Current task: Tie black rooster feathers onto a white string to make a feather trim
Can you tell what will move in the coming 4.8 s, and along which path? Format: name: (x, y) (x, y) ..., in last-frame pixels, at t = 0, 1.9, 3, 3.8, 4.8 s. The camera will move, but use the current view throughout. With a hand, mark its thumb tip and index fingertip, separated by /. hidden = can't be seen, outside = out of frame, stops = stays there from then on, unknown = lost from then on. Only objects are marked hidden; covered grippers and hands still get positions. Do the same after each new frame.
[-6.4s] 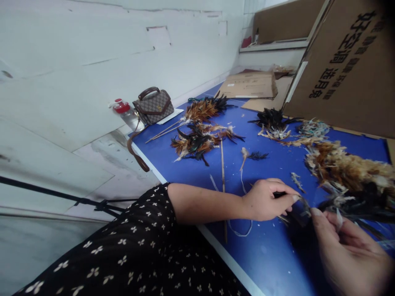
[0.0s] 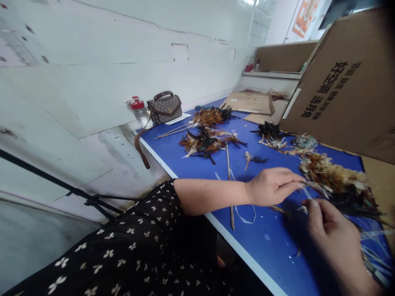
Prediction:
bunch of black rooster feathers: (290, 184) (289, 194) (287, 194) (278, 198) (275, 200)
short white string: (308, 196) (300, 199) (296, 203) (299, 199) (299, 201)
left hand: (303, 186)/(306, 188) (303, 198)/(302, 196) (297, 197)/(299, 203) (303, 190)/(301, 196) (306, 196)/(303, 198)
right hand: (308, 203)/(303, 205) (298, 208)/(297, 203) (294, 211)/(294, 214) (299, 208)/(300, 203) unknown

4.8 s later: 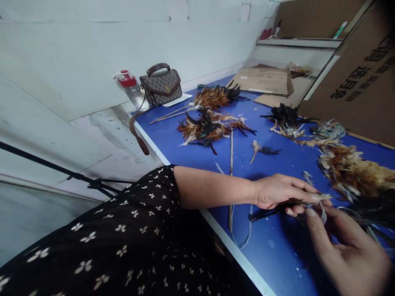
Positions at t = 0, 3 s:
bunch of black rooster feathers: (288, 204) (295, 192)
short white string: (322, 210) (315, 203)
left hand: (335, 207)/(327, 206) (325, 201)/(318, 201)

